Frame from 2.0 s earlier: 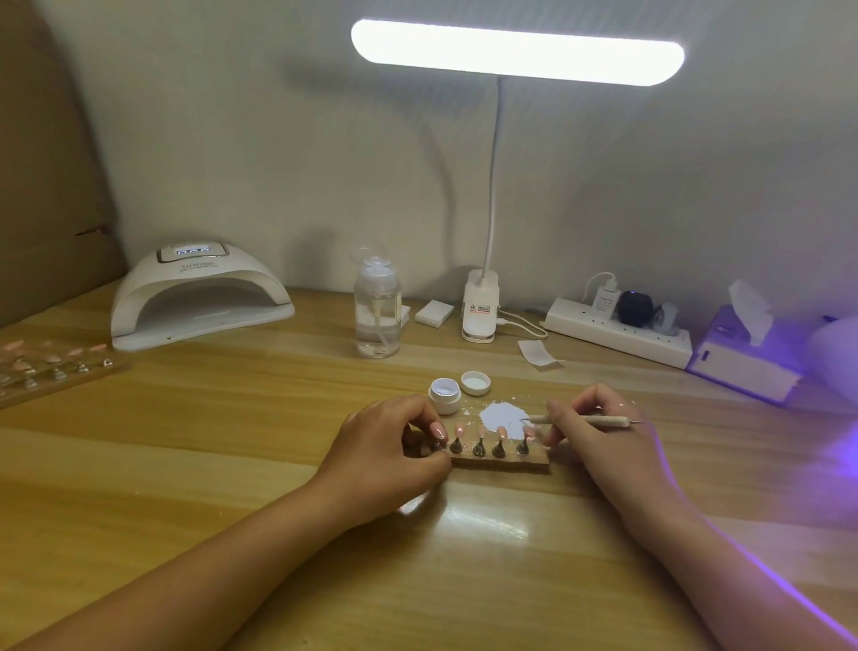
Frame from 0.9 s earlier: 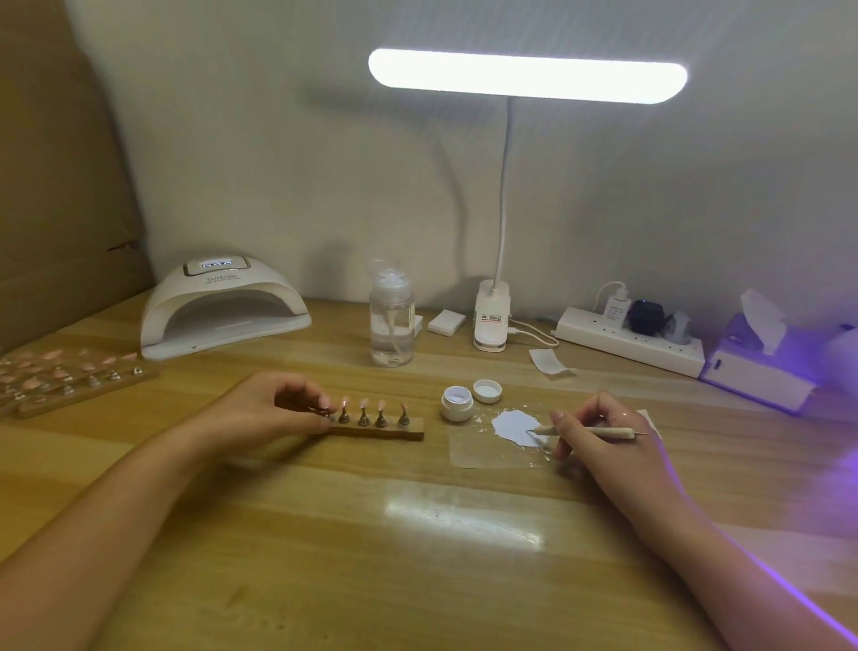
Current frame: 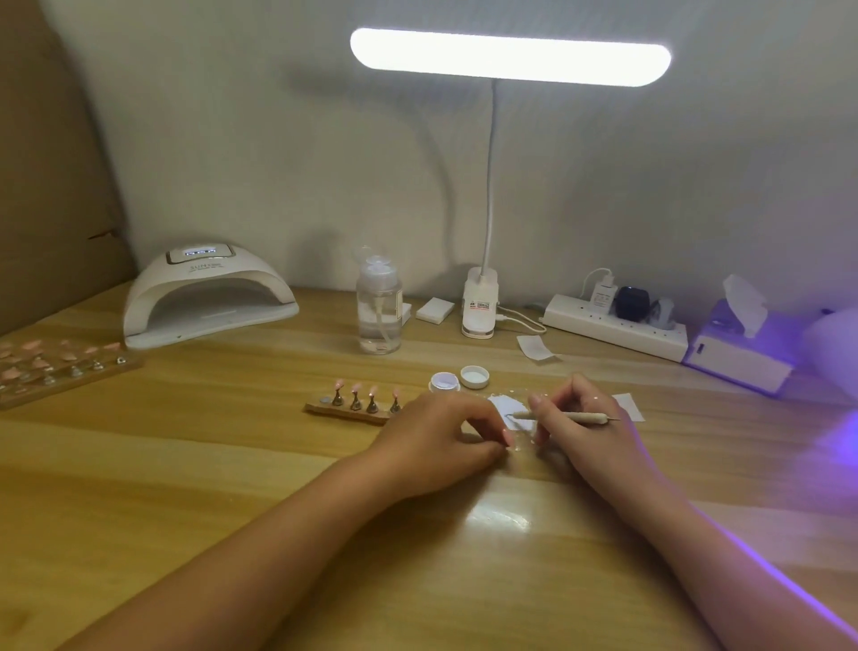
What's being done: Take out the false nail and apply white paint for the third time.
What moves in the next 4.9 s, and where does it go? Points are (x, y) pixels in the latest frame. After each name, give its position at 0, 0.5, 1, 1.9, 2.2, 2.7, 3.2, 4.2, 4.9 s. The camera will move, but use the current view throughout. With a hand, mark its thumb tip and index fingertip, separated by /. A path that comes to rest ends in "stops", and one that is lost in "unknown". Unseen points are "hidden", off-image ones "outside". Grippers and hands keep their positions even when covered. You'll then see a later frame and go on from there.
white dotting pen: (563, 416) (588, 399) (607, 418) (578, 422) (582, 421) (581, 422) (620, 406) (589, 417) (591, 414)
left hand: (505, 447)/(516, 447) (494, 435)/(497, 439) (494, 439)/(499, 437) (504, 435)/(499, 435) (500, 436)/(499, 435) (502, 435)/(501, 435) (503, 433)/(496, 434) stops
right hand: (532, 392)/(548, 417) (552, 369)/(551, 373) (546, 391)/(559, 402) (523, 417)/(533, 424) (527, 416)/(535, 424) (523, 412)/(538, 425) (562, 379)/(580, 403) (542, 411)/(552, 422) (532, 369)/(538, 396)

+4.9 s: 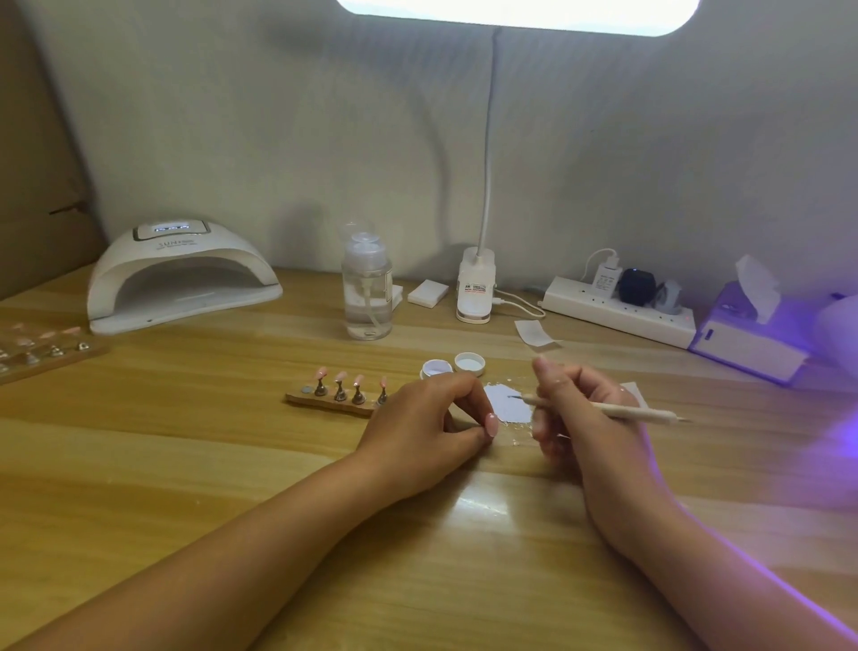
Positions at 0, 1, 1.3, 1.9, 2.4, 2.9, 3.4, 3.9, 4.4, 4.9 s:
white dotting pen: (599, 408) (580, 416) (591, 414) (614, 408) (592, 421) (586, 420) stops
right hand: (534, 358)/(540, 388) (515, 398)/(540, 420) (522, 393)/(544, 418) (550, 356)/(553, 379) (520, 413)/(544, 425) (519, 415)/(542, 428) (514, 415)/(539, 426) (516, 414)/(544, 425) (514, 413)/(542, 427) (513, 406)/(537, 418)

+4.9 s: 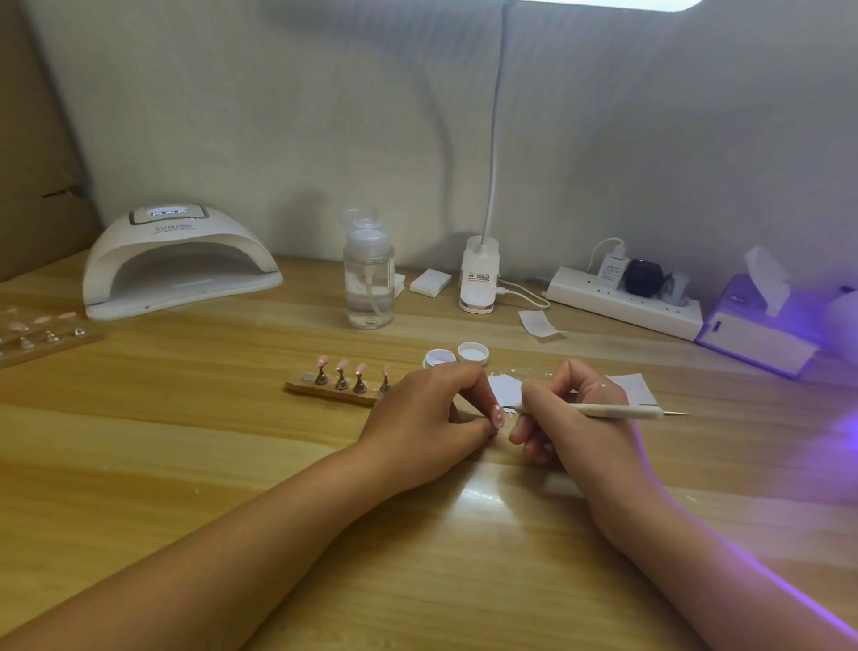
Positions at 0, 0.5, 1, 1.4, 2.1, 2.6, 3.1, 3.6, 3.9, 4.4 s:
white dotting pen: (593, 409) (598, 409) (595, 409) (601, 407) (594, 411) (597, 410) (604, 409) (604, 383) (589, 403) (586, 405)
right hand: (518, 396)/(544, 409) (526, 402)/(544, 412) (522, 399)/(542, 412) (523, 381)/(549, 406) (522, 402)/(546, 413) (522, 401)/(549, 417) (529, 397)/(551, 411) (550, 371)/(568, 383) (546, 397)/(562, 406) (545, 397)/(561, 407)

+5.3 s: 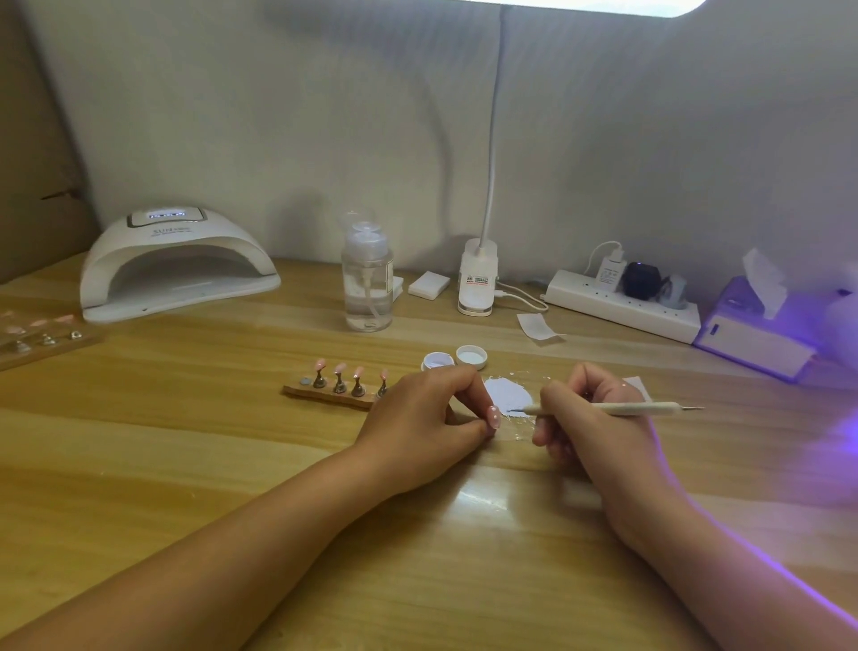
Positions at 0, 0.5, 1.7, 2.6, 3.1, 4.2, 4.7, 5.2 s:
white dotting pen: (606, 408) (591, 413) (589, 415) (594, 411) (612, 408) (619, 402) stops
pink false nail on metal stand: (493, 419) (493, 418) (493, 418) (493, 418) (492, 419) (333, 309) (307, 363) (302, 367)
left hand: (494, 421)/(492, 424) (495, 422)/(494, 425) (496, 421)/(493, 424) (497, 420)/(494, 424) (496, 420)/(492, 424) (345, 311)/(340, 310) (320, 363)/(312, 364) (302, 390)/(304, 370)
right hand: (538, 400)/(563, 417) (524, 406)/(539, 417) (522, 418)/(542, 428) (523, 412)/(537, 421) (539, 395)/(562, 413) (560, 356)/(574, 395) (561, 358)/(570, 396) (556, 358)/(565, 396)

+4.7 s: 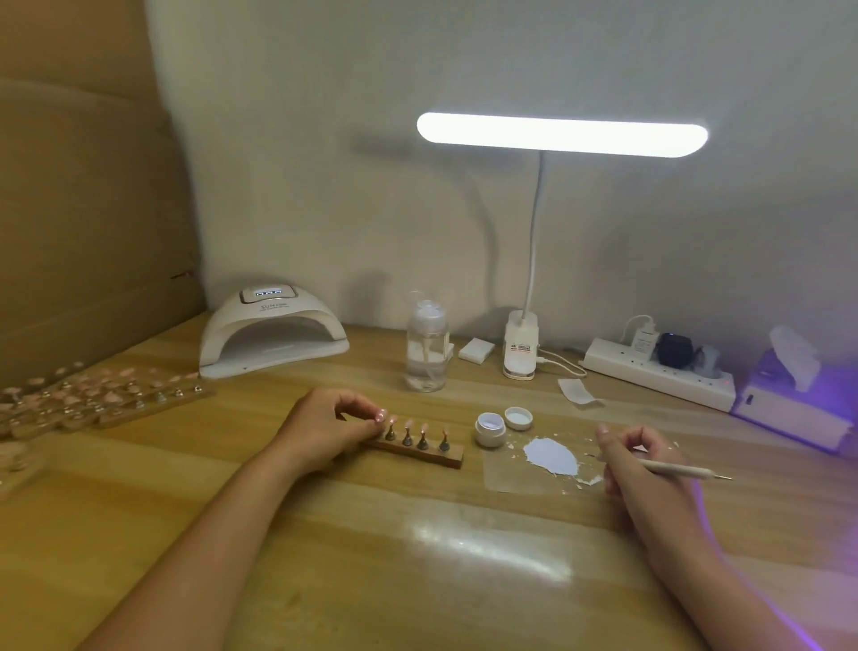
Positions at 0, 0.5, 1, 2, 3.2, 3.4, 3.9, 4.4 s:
white dotting pen: (660, 466) (656, 467) (654, 466) (657, 466) (629, 459) (621, 465) (642, 455) (633, 468)
wooden nail holder strip: (413, 450) (413, 450) (429, 445) stops
pink false nail on metal stand: (390, 428) (390, 428) (390, 428) (411, 424) (557, 471) (550, 470) (545, 475) (542, 474)
left hand: (391, 419)/(383, 419) (374, 441)/(376, 425) (397, 435)/(395, 421) (411, 433)/(409, 408) (549, 477)/(553, 476) (542, 478)/(547, 478) stops
right hand: (600, 422)/(610, 457) (596, 421)/(605, 457) (594, 421)/(604, 456) (595, 422)/(606, 454) (593, 452)/(605, 465) (585, 459)/(596, 469) (598, 421)/(604, 437) (571, 449)/(591, 467)

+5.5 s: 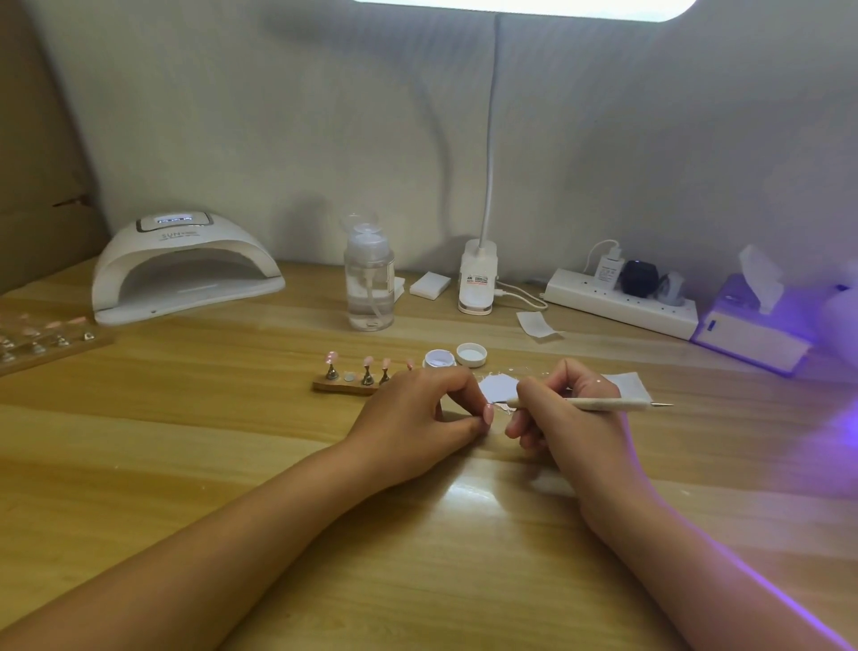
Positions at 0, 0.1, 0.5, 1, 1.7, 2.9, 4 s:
white dotting pen: (583, 403) (580, 404) (592, 402) (662, 385) (576, 410) (598, 406) (577, 415)
right hand: (516, 393)/(535, 403) (514, 395)/(533, 405) (527, 385)/(545, 398) (590, 352)/(603, 362) (513, 400)/(539, 410) (528, 388)/(551, 402) (511, 408)/(536, 419)

